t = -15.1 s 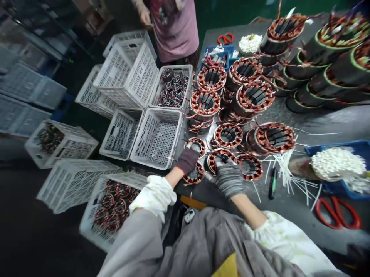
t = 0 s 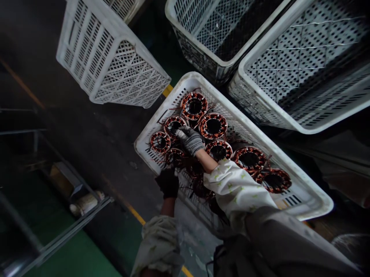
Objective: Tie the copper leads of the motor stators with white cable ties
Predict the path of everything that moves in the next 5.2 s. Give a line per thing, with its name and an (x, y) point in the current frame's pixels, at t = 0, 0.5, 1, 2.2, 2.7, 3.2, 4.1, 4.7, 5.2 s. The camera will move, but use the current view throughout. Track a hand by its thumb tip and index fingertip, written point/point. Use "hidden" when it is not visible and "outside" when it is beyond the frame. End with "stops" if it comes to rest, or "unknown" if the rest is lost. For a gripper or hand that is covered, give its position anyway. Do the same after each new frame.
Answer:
left hand: (171, 173)/(171, 174) (170, 173)/(172, 174) (170, 171)/(171, 173) (171, 169)/(167, 173) (173, 169)/(169, 173) (174, 171)/(172, 172) (181, 176)/(179, 172) (182, 176)/(180, 172) (179, 175)/(178, 173)
right hand: (176, 132)/(177, 130) (202, 112)/(200, 113) (196, 108)/(196, 108) (217, 128)/(215, 128) (215, 140)/(212, 139) (196, 150)/(197, 148) (181, 159)/(182, 158) (181, 163)/(182, 161) (210, 165)/(211, 164)

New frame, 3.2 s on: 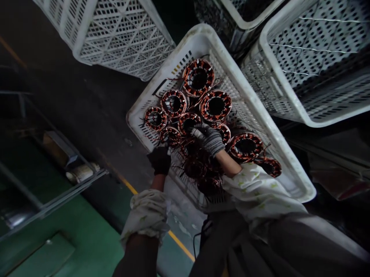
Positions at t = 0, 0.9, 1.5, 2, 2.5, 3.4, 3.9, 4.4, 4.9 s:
left hand: (166, 150)/(165, 152) (173, 156)/(171, 152) (174, 156)/(172, 152) (171, 154)/(170, 153) (169, 152)/(168, 151) (168, 150)/(164, 152) (167, 149)/(162, 150) (173, 154)/(169, 150) unknown
right hand: (191, 131)/(194, 128) (174, 138)/(176, 137) (174, 143)/(176, 141) (204, 147)/(205, 146) (195, 154)/(196, 151) (222, 140)/(222, 138) (266, 152)/(260, 149) (257, 152)/(251, 147) (262, 156)/(254, 151)

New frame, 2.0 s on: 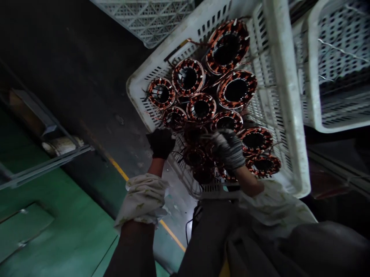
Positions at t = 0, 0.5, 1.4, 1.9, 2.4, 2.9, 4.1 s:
green and black marker pen: hidden hidden hidden (274, 145) (265, 145) (266, 148) hidden
left hand: (172, 138)/(170, 136) (170, 135)/(168, 134) (169, 133)/(164, 134) (168, 131)/(161, 132) (175, 138)/(170, 133) unknown
right hand: (215, 133)/(214, 133) (199, 141)/(200, 138) (234, 129)/(231, 128) (282, 147)/(272, 144) (268, 147)/(261, 141) (274, 151)/(263, 145) (214, 165)/(212, 160)

